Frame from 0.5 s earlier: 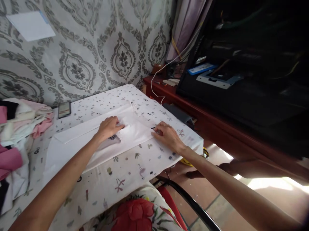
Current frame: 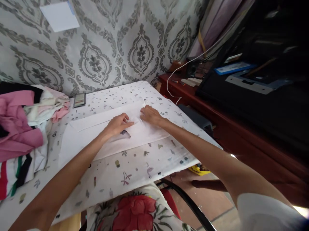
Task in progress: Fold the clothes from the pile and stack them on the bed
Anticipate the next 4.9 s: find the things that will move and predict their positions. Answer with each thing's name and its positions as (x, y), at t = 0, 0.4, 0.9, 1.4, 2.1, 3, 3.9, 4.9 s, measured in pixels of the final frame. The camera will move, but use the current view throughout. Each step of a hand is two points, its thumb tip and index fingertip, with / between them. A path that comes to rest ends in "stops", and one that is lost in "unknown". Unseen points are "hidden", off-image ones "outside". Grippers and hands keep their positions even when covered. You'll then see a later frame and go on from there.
left hand: (132, 122)/(128, 122) (119, 127)/(119, 126) (124, 119)/(125, 116) (135, 114)/(136, 113) (140, 110)/(139, 111) (150, 114)/(153, 115) (143, 101)/(143, 102) (149, 111)/(151, 113)
right hand: (142, 115)/(140, 114) (142, 109)/(141, 109) (156, 108)/(152, 106) (166, 132)/(166, 133) (167, 130)/(166, 133) (171, 121)/(167, 124) (149, 101)/(143, 101) (170, 115)/(167, 117)

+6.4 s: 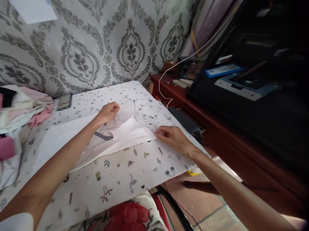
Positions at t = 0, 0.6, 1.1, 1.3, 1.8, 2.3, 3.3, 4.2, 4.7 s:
white shirt with dark striped print: (99, 138) (96, 136) (98, 136) (99, 138) (96, 138) (93, 139) (93, 140) (98, 137) (97, 138)
left hand: (119, 110)/(120, 111) (125, 114)/(125, 115) (124, 112)/(125, 109) (126, 111)/(129, 107) (131, 122)/(130, 114) (131, 123)/(131, 114) (122, 109)/(123, 108) (76, 136)/(77, 136) (56, 162)/(56, 161)
right hand: (156, 134)/(156, 137) (148, 135)/(147, 138) (150, 133)/(149, 136) (162, 120)/(161, 122) (155, 135)/(152, 130) (156, 132)/(152, 129) (157, 136)/(155, 137) (119, 118)/(115, 117) (117, 117)/(116, 116)

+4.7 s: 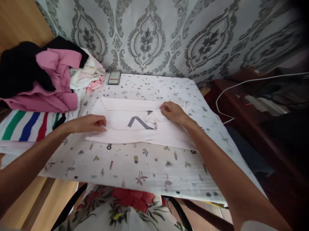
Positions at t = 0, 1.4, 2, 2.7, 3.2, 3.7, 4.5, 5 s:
white shirt with dark striped print: (139, 124) (143, 121) (146, 121) (139, 122) (135, 122) (140, 124) (146, 121) (150, 122)
left hand: (105, 129)/(102, 128) (102, 124)/(98, 127) (121, 131)/(122, 118) (141, 136)/(144, 115) (170, 125)/(169, 113) (151, 120)/(150, 108) (105, 101)/(103, 99) (113, 91)/(112, 89)
right hand: (163, 111)/(160, 110) (167, 106)/(164, 102) (133, 127)/(129, 120) (164, 136)/(158, 129) (173, 145)/(166, 137) (171, 143)/(165, 138) (92, 134)/(90, 132) (107, 129)/(105, 128)

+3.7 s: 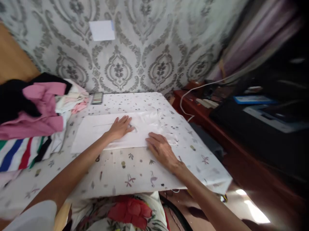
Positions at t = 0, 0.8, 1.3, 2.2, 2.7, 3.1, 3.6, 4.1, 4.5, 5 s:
white shirt with dark striped print: (123, 133) (128, 130) (130, 130) (139, 131) (138, 131) (136, 129) (136, 130) (150, 126) (156, 129) (154, 127)
left hand: (132, 128)/(130, 119) (90, 119)/(88, 118) (96, 110)/(96, 108) (124, 120)/(125, 115) (122, 124)/(125, 118) (115, 114)/(116, 110) (110, 116)/(107, 113) (150, 101)/(148, 98) (161, 107)/(159, 106) (161, 129)/(160, 123)
right hand: (149, 143)/(145, 140) (79, 150)/(77, 149) (93, 141)/(91, 140) (125, 142)/(126, 139) (101, 158)/(100, 145) (101, 160)/(100, 148) (112, 147)/(109, 145) (157, 137)/(158, 137) (172, 135)/(174, 138) (153, 116)/(146, 114)

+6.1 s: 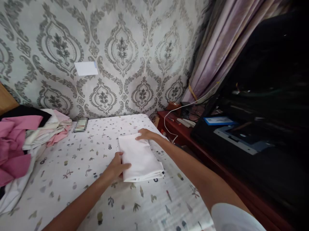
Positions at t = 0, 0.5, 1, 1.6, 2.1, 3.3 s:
white shirt with dark striped print: (140, 157) (129, 146) (133, 123) (135, 120) (137, 116) (134, 120)
left hand: (130, 165)/(124, 155) (112, 140)/(112, 140) (122, 123)/(121, 116) (126, 121)/(123, 117) (126, 118)/(126, 114) unknown
right hand: (137, 140)/(137, 136) (141, 138)/(146, 136) (145, 118)/(145, 117) (147, 119)/(148, 119) (150, 115)/(150, 115) (112, 143)/(106, 142)

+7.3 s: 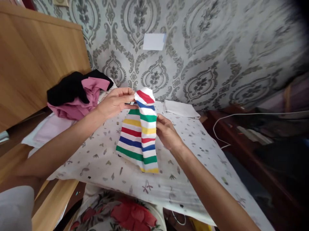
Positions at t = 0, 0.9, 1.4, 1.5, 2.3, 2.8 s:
multicolored striped garment: (141, 135) (151, 89) (130, 123) (130, 122) (142, 116) (161, 96)
left hand: (138, 96)/(134, 99) (114, 97)/(118, 95) (112, 122)/(112, 122) (113, 123)/(112, 123) (115, 92)/(111, 89) (122, 85)/(117, 82)
right hand: (149, 118)/(149, 118) (200, 91)/(203, 91) (158, 126)/(153, 122) (157, 127)/(152, 123) (182, 119)/(185, 121) (223, 105)/(221, 101)

